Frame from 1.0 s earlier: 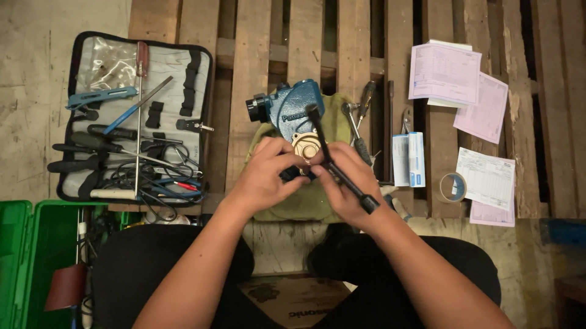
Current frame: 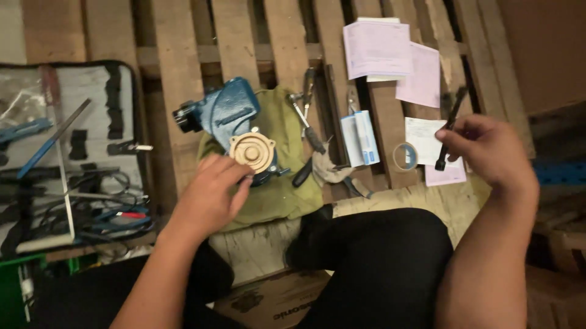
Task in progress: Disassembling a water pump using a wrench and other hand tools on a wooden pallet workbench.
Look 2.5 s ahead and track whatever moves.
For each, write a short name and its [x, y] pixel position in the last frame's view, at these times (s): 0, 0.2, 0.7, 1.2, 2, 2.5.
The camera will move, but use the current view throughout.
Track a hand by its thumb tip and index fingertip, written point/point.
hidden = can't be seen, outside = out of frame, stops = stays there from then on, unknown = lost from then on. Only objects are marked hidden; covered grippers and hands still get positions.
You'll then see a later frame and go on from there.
black Y-shaped socket wrench: [451, 124] [437, 154] [410, 152] [404, 151] [405, 163] [405, 163]
left hand: [249, 182]/[251, 176] [254, 182]/[249, 178] [188, 165]/[187, 166] [179, 219]/[179, 213] [190, 207]/[198, 205] [200, 210]/[197, 201]
right hand: [439, 133]/[449, 145] [431, 159]/[436, 164] [407, 161]/[410, 162] [409, 153]/[414, 157] [434, 194]/[433, 191] [236, 191]/[251, 125]

